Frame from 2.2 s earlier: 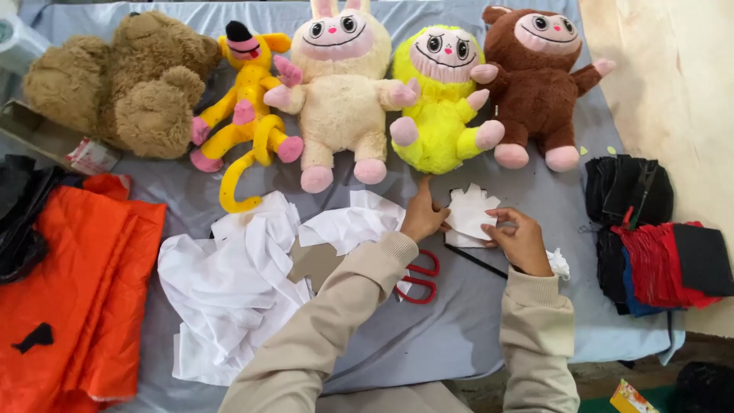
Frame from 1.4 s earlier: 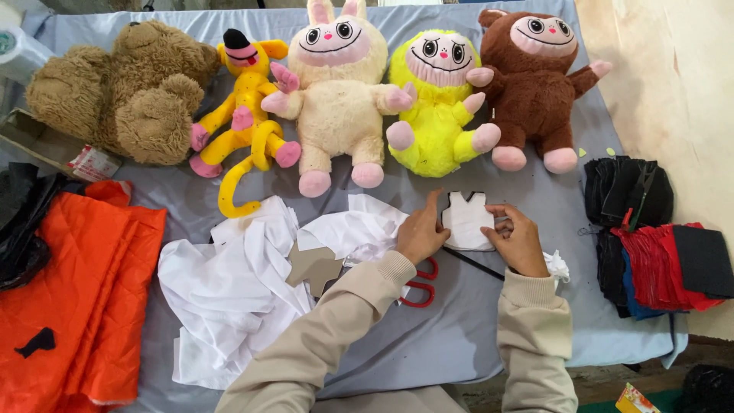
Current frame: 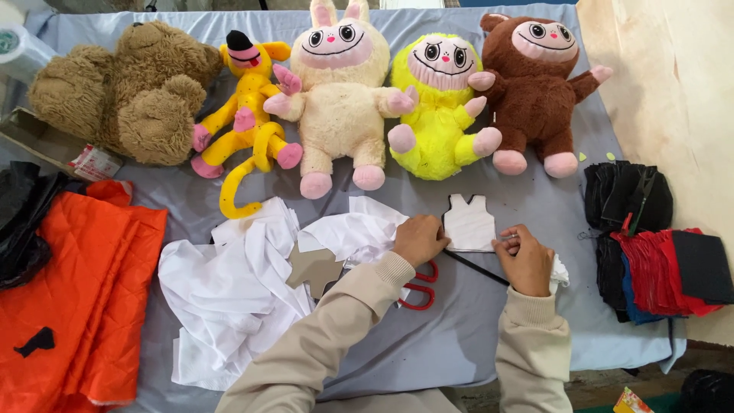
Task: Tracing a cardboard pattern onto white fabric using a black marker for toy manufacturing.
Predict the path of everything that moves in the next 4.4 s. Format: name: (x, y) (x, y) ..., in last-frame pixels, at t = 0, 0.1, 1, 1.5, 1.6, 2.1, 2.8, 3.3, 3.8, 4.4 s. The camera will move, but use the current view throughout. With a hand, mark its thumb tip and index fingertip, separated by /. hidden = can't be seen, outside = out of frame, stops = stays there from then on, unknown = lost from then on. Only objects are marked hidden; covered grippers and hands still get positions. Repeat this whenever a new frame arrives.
red-handled scissors: (415, 287) (415, 287) (415, 287) (389, 278) (391, 283) (410, 269) stops
white fabric panel: (353, 229) (353, 229) (353, 229) (365, 238) (361, 237) (344, 233) (341, 231) (332, 226) (317, 220) (319, 219)
small white fabric scrap: hidden hidden hidden hidden hidden (354, 256) (360, 267) (528, 259) stops
left hand: (446, 239)/(438, 242) (446, 239)/(439, 242) (447, 247)/(451, 240) (357, 238)/(357, 227) (345, 229)/(342, 219) (315, 223)/(321, 228) (306, 215)/(306, 239) (298, 213)/(305, 233) (280, 213)/(294, 224) (284, 214)/(296, 228)
right hand: (493, 245)/(504, 239) (492, 248)/(502, 240) (494, 249)/(500, 234) (402, 292)/(401, 274) (401, 298)/(400, 274) (416, 284)/(425, 264) (369, 278)/(367, 279) (525, 265)/(539, 257) (362, 253)/(366, 250) (368, 258)/(374, 260)

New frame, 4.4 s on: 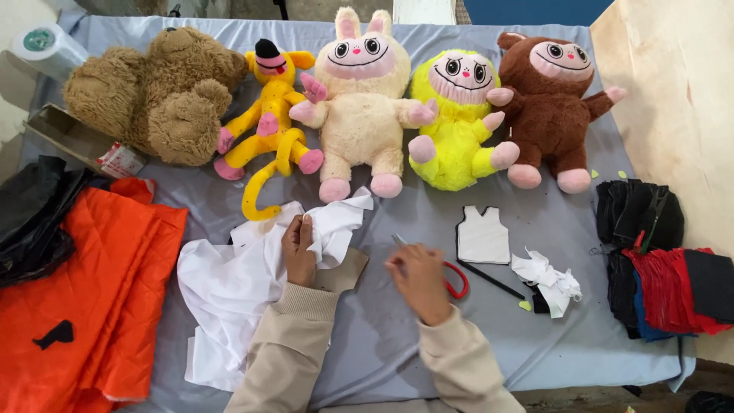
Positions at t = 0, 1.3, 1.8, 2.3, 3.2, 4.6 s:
red-handled scissors: (448, 274) (454, 285) (493, 307) stops
white fabric panel: (337, 224) (389, 261) (404, 312) (414, 261) (410, 250) (410, 250)
left hand: (303, 217)/(315, 231) (384, 281)/(392, 286) (391, 289)/(392, 247) (376, 257)/(385, 220) (356, 259)/(352, 227) (383, 255)/(385, 230)
right hand: (384, 264)/(389, 267) (451, 284)/(454, 274) (433, 277)/(422, 290) (433, 265)/(449, 209) (381, 287)/(387, 239) (484, 295)/(485, 280)

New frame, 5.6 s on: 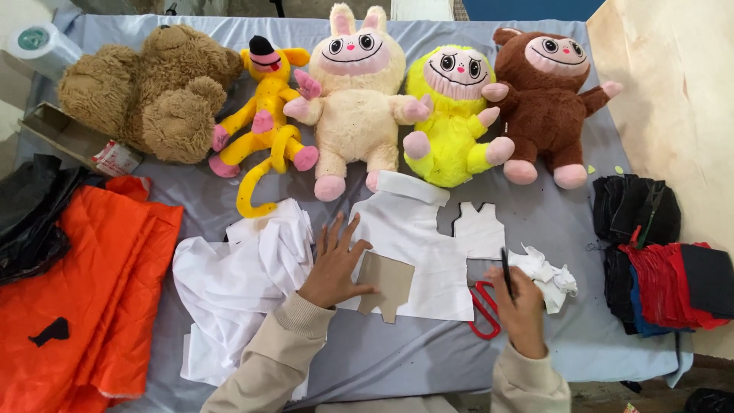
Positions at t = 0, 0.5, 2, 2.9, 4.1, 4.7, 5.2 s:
black marker: (506, 273) (422, 236) (408, 299) (416, 288) (413, 286) (414, 281) (409, 269)
cardboard pattern: (384, 285) (385, 282) (367, 285) (369, 278) stops
white fabric panel: (408, 248) (408, 248) (408, 248) (408, 248) (399, 246) (400, 240) (389, 237)
left hand: (379, 292)/(367, 254) (370, 291)/(363, 253) (345, 268)/(350, 237) (343, 263)/(349, 238) (370, 221)/(378, 212) (370, 208)/(389, 192) (349, 200)/(360, 181)
right hand: (496, 270)/(487, 278) (408, 237)/(400, 210) (381, 323)/(380, 282) (376, 326)/(405, 253) (381, 297)/(394, 256) (382, 295)/(392, 256) (382, 293)/(383, 253)

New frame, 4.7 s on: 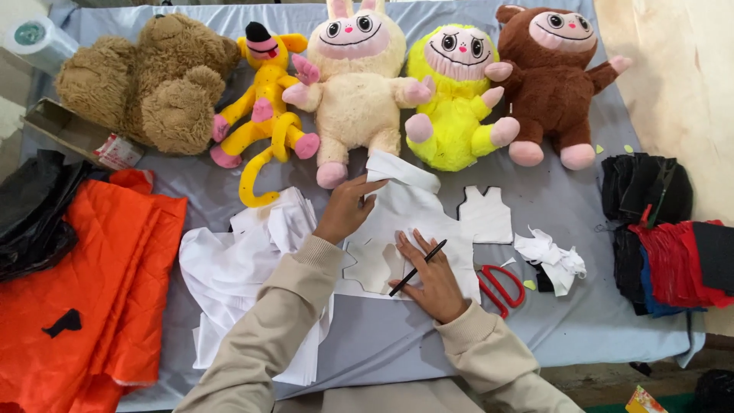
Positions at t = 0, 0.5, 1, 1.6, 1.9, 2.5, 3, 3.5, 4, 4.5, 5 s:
black marker: (417, 267) (413, 256) (427, 234) (437, 203) (454, 202) (412, 273) (413, 271) (437, 261) (471, 261) (441, 260) (416, 233)
white fabric panel: (403, 227) (392, 224) (382, 226) (382, 225) (385, 225) (391, 225) stops
left hand: (372, 196)/(390, 179) (350, 188)/(360, 168) (347, 229)/(353, 217) (358, 269)/(356, 231) (361, 278)/(356, 232) (359, 280)/(354, 233) (368, 278)/(373, 262) (377, 282)/(388, 267) (380, 283)/(392, 263) (383, 284)/(394, 264) (388, 279)/(394, 257)
right hand: (386, 283)/(395, 244) (386, 281)/(386, 241) (395, 249)/(406, 213) (413, 212)/(418, 205) (419, 199)/(433, 197) (383, 286)/(389, 264) (384, 286)/(388, 260) (408, 266)/(418, 241) (439, 258)/(450, 245) (447, 242)/(421, 245) (380, 226)/(395, 235)

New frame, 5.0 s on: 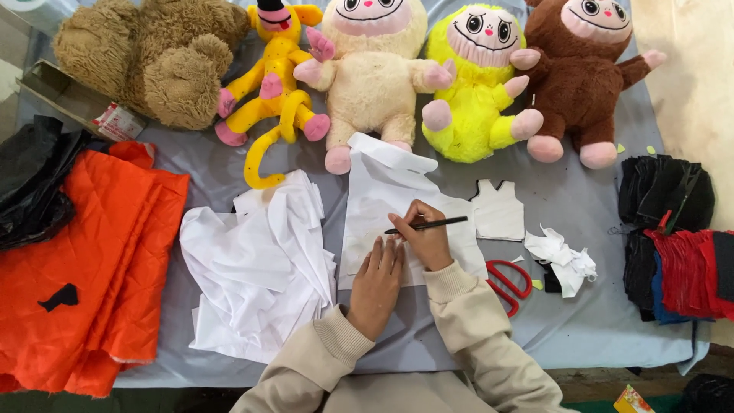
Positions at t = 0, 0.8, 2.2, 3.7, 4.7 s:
black marker: (427, 225) (403, 215) (402, 215) (405, 215) (411, 213)
right hand: (390, 215)/(405, 226) (380, 208)/(389, 220) (379, 209)/(389, 219) (383, 209)/(393, 219) (390, 209)/(400, 219)

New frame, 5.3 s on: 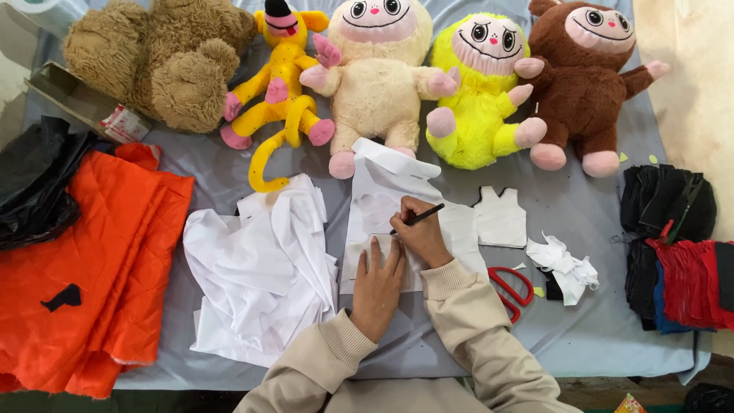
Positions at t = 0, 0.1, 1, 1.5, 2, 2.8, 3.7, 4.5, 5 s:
black marker: (417, 218) (418, 219) (423, 219) (426, 218) (430, 219) (433, 219) (442, 221) (432, 220) (434, 216)
right hand: (395, 213)/(406, 224) (395, 214)/(406, 223) (402, 214)/(413, 224) (406, 214)/(417, 223) (408, 214)/(419, 223) (412, 214)/(422, 224) (419, 215)/(427, 229) (414, 216)/(423, 228) (415, 208)/(424, 222)

